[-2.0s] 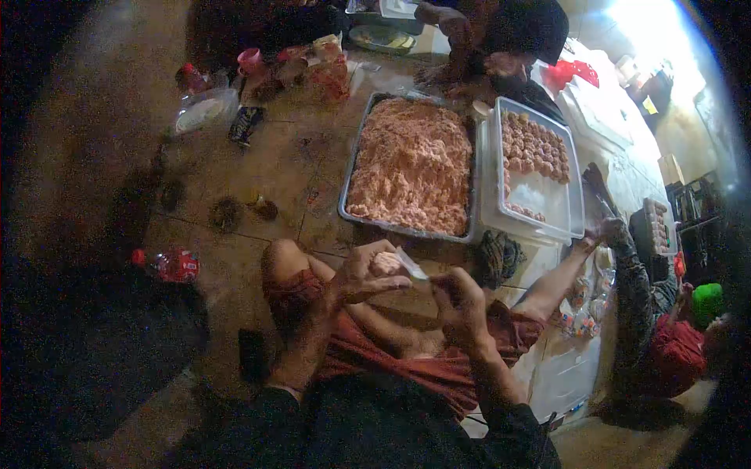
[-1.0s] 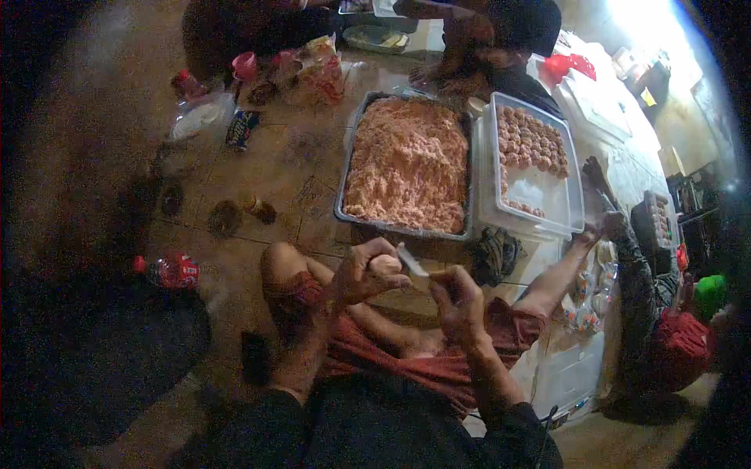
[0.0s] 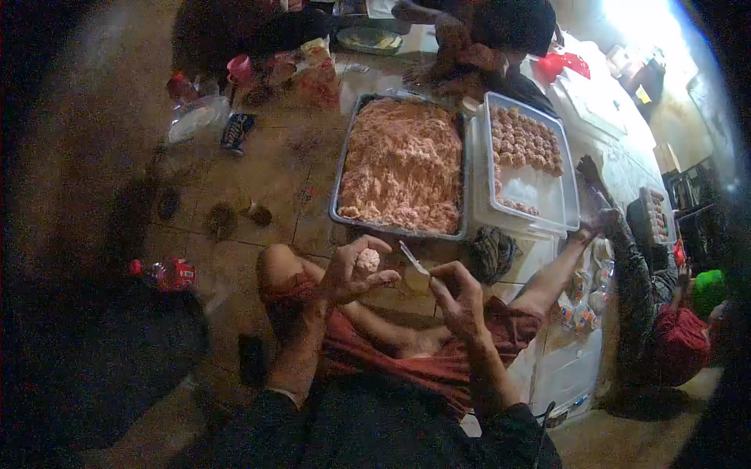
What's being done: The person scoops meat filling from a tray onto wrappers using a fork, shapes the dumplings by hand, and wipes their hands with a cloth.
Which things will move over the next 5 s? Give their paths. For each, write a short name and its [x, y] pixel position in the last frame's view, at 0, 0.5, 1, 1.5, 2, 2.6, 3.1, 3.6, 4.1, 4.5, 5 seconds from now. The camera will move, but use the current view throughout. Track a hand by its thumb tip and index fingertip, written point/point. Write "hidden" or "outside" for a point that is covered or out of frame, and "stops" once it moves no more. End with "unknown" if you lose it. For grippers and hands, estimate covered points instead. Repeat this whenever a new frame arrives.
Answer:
metal fork: [424, 272] [399, 279] [442, 212] [453, 221] stops
meat dumpling: [368, 260] [369, 268] [393, 251] [490, 218] [546, 198] [536, 210] [536, 213] stops
left hand: [396, 274]/[380, 258] [391, 276]/[379, 257] [356, 241]/[392, 245] [404, 255]/[411, 235] [387, 267]/[390, 258] [380, 264]/[380, 258] [375, 264]/[375, 255] [367, 230]/[426, 233] [353, 228]/[424, 234] [343, 229]/[409, 229] [355, 233]/[421, 241]
right hand: [435, 280]/[435, 274] [412, 285]/[416, 283] [448, 231]/[446, 211] [531, 215]/[533, 205] [545, 205]/[543, 190] [534, 212]/[533, 209] [537, 213]/[535, 212] [503, 262]/[501, 262] [443, 263]/[446, 261] [449, 257]/[447, 244] [466, 275]/[467, 274]

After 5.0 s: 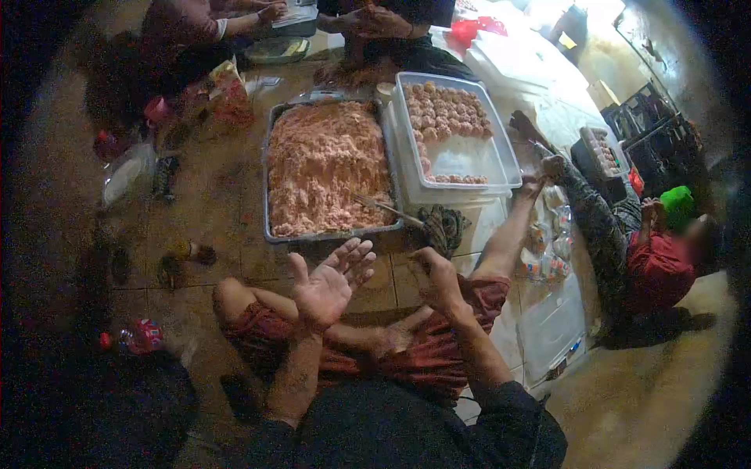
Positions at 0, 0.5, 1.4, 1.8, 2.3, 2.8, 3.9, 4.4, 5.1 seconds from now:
metal fork: [388, 209] [380, 203] [363, 254] [378, 205] hidden hidden hidden [373, 219] [362, 246]
round dumpling wrapper with filling: hidden hidden hidden hidden hidden hidden [369, 273] [328, 237] [301, 249]
left hand: [288, 252]/[356, 241] [282, 256]/[353, 244] [274, 260]/[339, 240] [345, 261]/[351, 270] [380, 288]/[382, 287] [386, 285]/[386, 283] [360, 265]/[364, 256] [268, 232]/[314, 215] [253, 240]/[300, 219]
right hand: [413, 262]/[415, 260] [392, 208]/[398, 203] [372, 268]/[367, 256] [382, 211]/[383, 206] [313, 175]/[302, 163] [317, 197]/[310, 199] [320, 216]/[332, 213] [373, 228]/[371, 218] [381, 258]/[367, 247]

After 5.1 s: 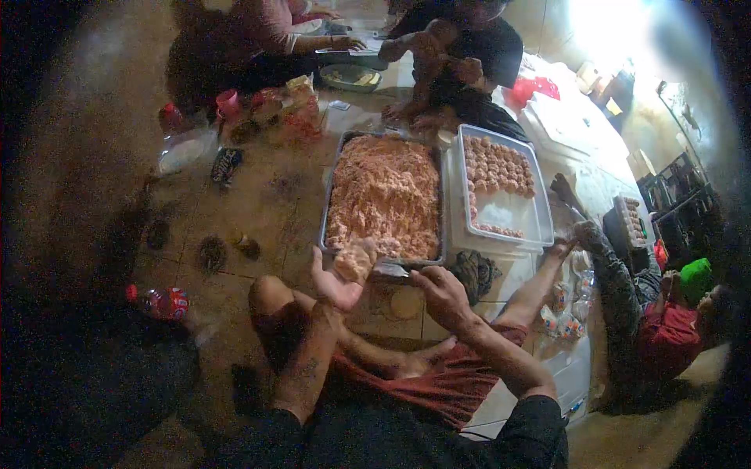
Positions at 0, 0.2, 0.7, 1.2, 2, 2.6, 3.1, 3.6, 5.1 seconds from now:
metal fork: [406, 273] [405, 268] [397, 268] [393, 266] [399, 281] [405, 279] [437, 244] [415, 274] [421, 239]
round dumpling wrapper with filling: [353, 263] [352, 262] [367, 277] [352, 266] [361, 285] [376, 282] [369, 279] [366, 273] [362, 290]
left hand: [312, 244]/[359, 236] [311, 245]/[354, 236] [324, 249]/[380, 262] [312, 245]/[360, 240] [332, 252]/[379, 264] [338, 254]/[390, 261] [330, 246]/[385, 244] [320, 246]/[371, 236] [337, 258]/[385, 266]
right hand: [423, 286]/[413, 273] [417, 283]/[411, 268] [421, 275]/[403, 268] [419, 283]/[406, 268] [413, 294]/[407, 283] [409, 292]/[411, 281] [433, 254]/[439, 243] [426, 283]/[425, 275] [425, 248]/[426, 236]

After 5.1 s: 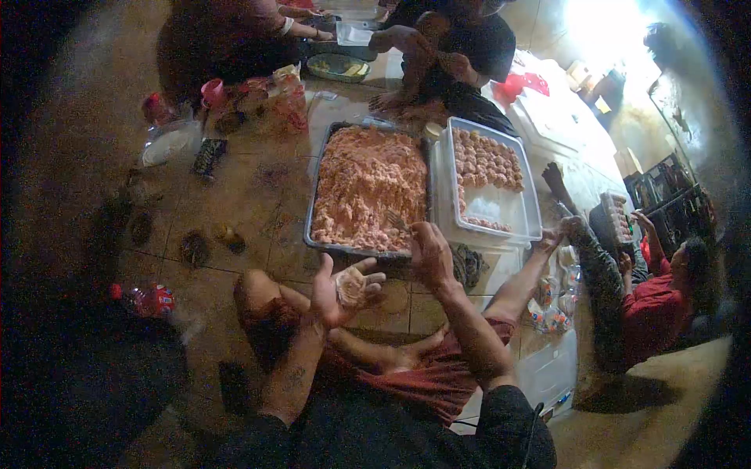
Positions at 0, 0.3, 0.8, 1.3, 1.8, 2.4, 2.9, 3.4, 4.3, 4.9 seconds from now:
metal fork: [410, 232] [425, 241] [401, 285] [395, 275] [408, 269] [378, 308] [399, 283] [386, 299] [428, 266] [426, 259]
left hand: [324, 252]/[374, 260] [328, 257]/[377, 274] [342, 254]/[394, 282] [321, 248]/[374, 261] [306, 245]/[361, 246] [315, 251]/[353, 249] [332, 258]/[366, 264] [317, 255]/[352, 252] [332, 259]/[370, 268] [328, 261]/[369, 269]
right hand: [414, 241]/[415, 229] [427, 257]/[423, 244] [418, 292]/[406, 284] [408, 288]/[400, 278] [419, 286]/[414, 269] [387, 326]/[386, 311] [406, 295]/[407, 282] [394, 317]/[393, 300] [425, 270]/[424, 271] [434, 278]/[434, 267]

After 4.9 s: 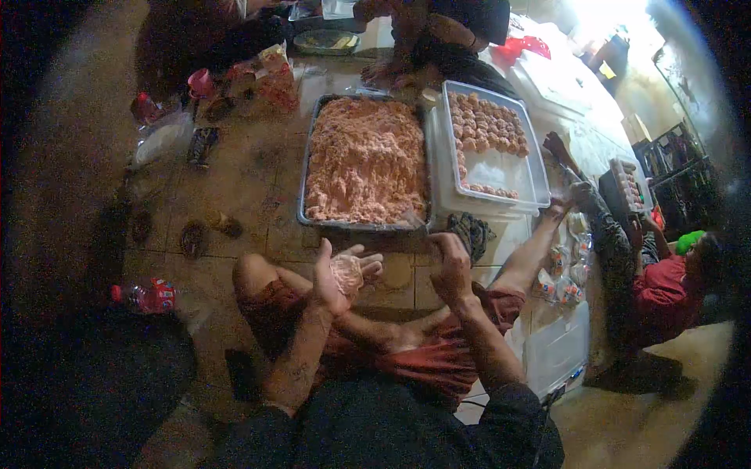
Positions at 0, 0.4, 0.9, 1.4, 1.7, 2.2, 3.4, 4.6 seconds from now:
metal fork: [425, 231] [446, 269] [408, 261] [397, 265] [390, 274] [388, 278] [398, 271] [408, 269]
round dumpling wrapper with filling: [345, 273] [362, 277] [379, 282] [352, 248] [360, 259] [350, 252] [341, 250] [350, 251]
left hand: [322, 239]/[366, 244] [347, 246]/[376, 257] [372, 259]/[385, 249] [371, 258]/[371, 252] [384, 262]/[372, 252] [367, 252]/[356, 243] [359, 260]/[350, 241] [377, 257]/[363, 246]
right hand: [435, 250]/[434, 239] [450, 270]/[450, 265] [389, 279]/[386, 270] [402, 272]/[396, 270] [397, 275]/[393, 267] [390, 286]/[384, 281] [399, 286]/[395, 274] [412, 281]/[406, 268]

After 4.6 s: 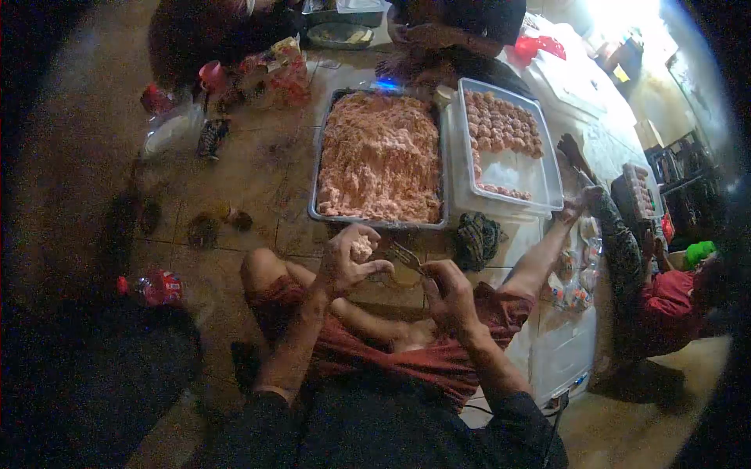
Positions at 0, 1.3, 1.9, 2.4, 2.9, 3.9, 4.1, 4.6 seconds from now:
metal fork: [420, 269] [414, 214] [402, 258] [403, 256] [378, 271] [390, 268] [399, 262] [376, 274]
round dumpling wrapper with filling: [361, 249] [367, 276] [358, 257] [353, 253] [348, 259] [349, 259] [348, 257] [352, 261]
left hand: [388, 256]/[375, 244] [383, 287]/[370, 274] [383, 260]/[367, 255] [377, 258]/[362, 247] [369, 263]/[359, 255] [371, 269]/[364, 258] [369, 270]/[362, 259] [362, 257]/[358, 246]
right hand: [423, 282]/[418, 268] [420, 228]/[419, 217] [411, 274]/[412, 265] [410, 270]/[411, 262] [396, 274]/[393, 267] [398, 278]/[400, 271] [405, 276]/[406, 268] [393, 277]/[395, 270]

